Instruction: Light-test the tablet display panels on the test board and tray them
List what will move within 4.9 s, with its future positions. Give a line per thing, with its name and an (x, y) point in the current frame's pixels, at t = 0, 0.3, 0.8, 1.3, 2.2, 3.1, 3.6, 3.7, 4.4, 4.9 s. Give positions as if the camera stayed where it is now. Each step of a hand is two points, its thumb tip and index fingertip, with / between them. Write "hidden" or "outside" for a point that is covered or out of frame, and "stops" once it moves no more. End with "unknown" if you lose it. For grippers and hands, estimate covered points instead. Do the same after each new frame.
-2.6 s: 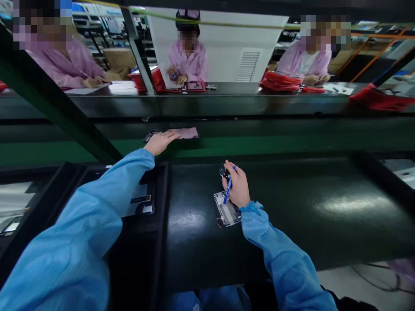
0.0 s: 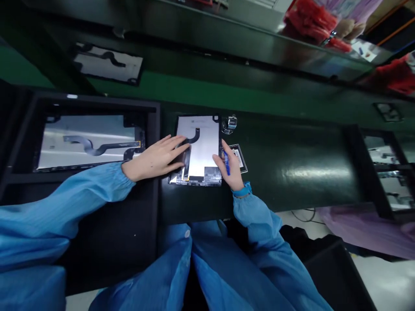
tablet display panel with flex cable: (196, 150) (188, 151) (186, 146) (184, 145) (186, 147) (189, 148) stops
blue pen: (226, 162) (231, 171) (205, 178) (207, 177) (222, 143) (239, 164) stops
small test circuit board: (237, 159) (237, 159) (237, 159) (237, 159) (237, 159) (228, 161) stops
left hand: (181, 162)/(188, 145) (184, 168)/(189, 149) (177, 152)/(184, 148) (176, 152)/(184, 148) (192, 140)/(195, 139) (210, 159)/(211, 158) stops
right hand: (213, 155)/(218, 138) (225, 155)/(223, 145) (179, 165)/(190, 171) (184, 168)/(194, 176) (202, 137)/(209, 133) (227, 155)/(226, 149) (227, 154)/(225, 150) (227, 154)/(225, 150) (221, 159)/(225, 146) (220, 159)/(225, 146)

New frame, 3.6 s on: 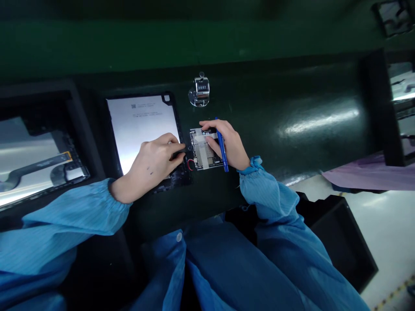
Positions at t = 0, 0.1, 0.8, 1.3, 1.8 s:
blue pen: (222, 147) (222, 147) (220, 148) (220, 148) (211, 145)
right hand: (205, 137)/(202, 130) (205, 137)/(202, 130) (198, 145)/(201, 125) (197, 145)/(201, 126) (190, 143)/(198, 122)

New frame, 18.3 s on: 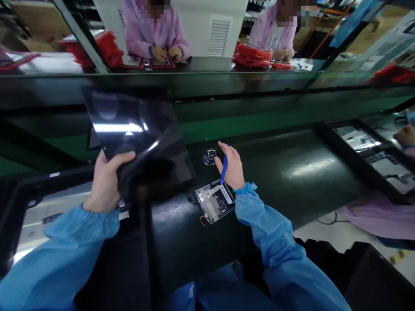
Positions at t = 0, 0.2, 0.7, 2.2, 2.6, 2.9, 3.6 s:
tablet display panel with flex cable: (139, 143) (188, 48) (218, 116) (187, 105) stops
tablet display panel with flex cable: (95, 138) (95, 138) (95, 138) hidden outside stops
left hand: (134, 142)/(129, 132) (165, 105)/(166, 79) (200, 132)/(204, 122) unknown

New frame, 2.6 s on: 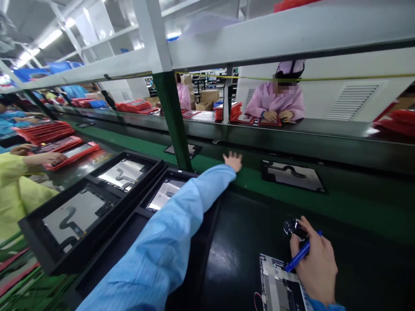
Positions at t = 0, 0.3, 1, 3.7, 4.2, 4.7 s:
blue pen: (303, 252) (304, 253) (305, 253) (314, 262) (314, 262) (311, 259)
left hand: (244, 167)/(241, 158) (275, 177)/(268, 170) (262, 173)/(254, 164) unknown
right hand: (293, 235)/(299, 220) (294, 234)/(300, 220) (292, 233)/(301, 221) (298, 236)/(315, 226) (298, 236)/(314, 226) (299, 240)/(310, 226)

